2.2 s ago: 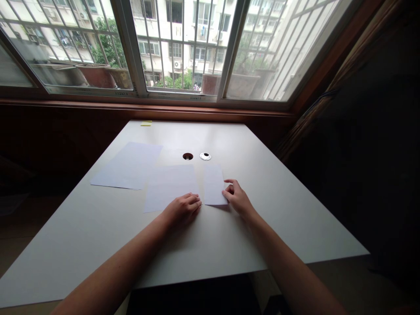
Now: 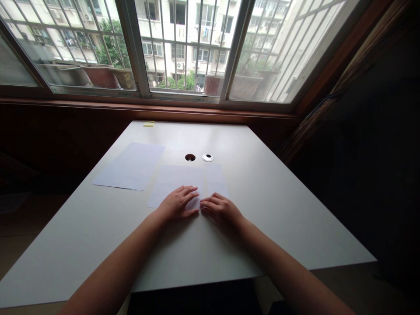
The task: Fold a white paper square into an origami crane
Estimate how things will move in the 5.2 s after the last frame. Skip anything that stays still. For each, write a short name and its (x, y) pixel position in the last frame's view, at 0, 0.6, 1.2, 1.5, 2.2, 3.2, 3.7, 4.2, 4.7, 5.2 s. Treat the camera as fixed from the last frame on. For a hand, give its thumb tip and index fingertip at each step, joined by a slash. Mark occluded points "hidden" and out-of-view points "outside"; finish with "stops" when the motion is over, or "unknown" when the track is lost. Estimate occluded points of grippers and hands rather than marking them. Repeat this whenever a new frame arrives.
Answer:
left hand: (196, 210)/(200, 197) (197, 213)/(200, 196) (194, 211)/(200, 194) (194, 211)/(199, 196) (198, 206)/(200, 207) (198, 204)/(204, 203) stops
right hand: (205, 209)/(199, 208) (208, 208)/(200, 202) (208, 211)/(204, 213) (208, 211)/(205, 213) (206, 209)/(204, 209) (211, 207)/(207, 205) stops

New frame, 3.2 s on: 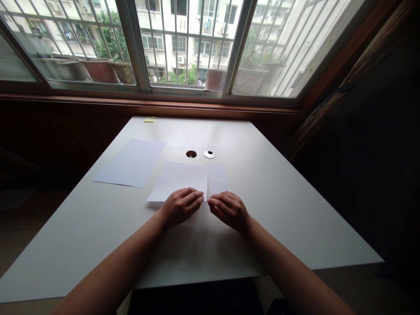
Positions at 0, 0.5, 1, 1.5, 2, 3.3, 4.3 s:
right hand: (212, 206)/(208, 203) (212, 206)/(207, 203) (212, 205)/(207, 202) (211, 205)/(207, 202) (211, 205)/(207, 202) (211, 205)/(207, 203) (225, 194)/(221, 192)

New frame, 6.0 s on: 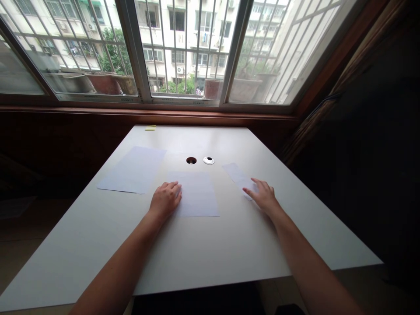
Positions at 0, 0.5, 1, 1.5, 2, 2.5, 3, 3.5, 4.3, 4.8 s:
narrow white paper strip: (241, 179) (257, 177) (268, 175) (273, 174) stops
rectangular white paper sheet: (135, 169) (135, 169) (135, 169) (135, 169) (127, 168) (123, 164) stops
left hand: (180, 192)/(182, 187) (171, 186)/(174, 180) (171, 188)/(174, 182) (145, 177)/(149, 172) (137, 195)/(139, 184) (135, 187)/(136, 175) (173, 207)/(179, 190) (176, 210)/(183, 193) (165, 201)/(172, 193) (165, 201)/(173, 194)
right hand: (247, 188)/(251, 180) (261, 186)/(264, 181) (276, 182)/(276, 180) (262, 186)/(259, 179) (222, 216)/(213, 205) (220, 217)/(213, 200) (215, 206)/(208, 192) (223, 181)/(224, 175) (218, 228)/(211, 202) (216, 220)/(207, 196)

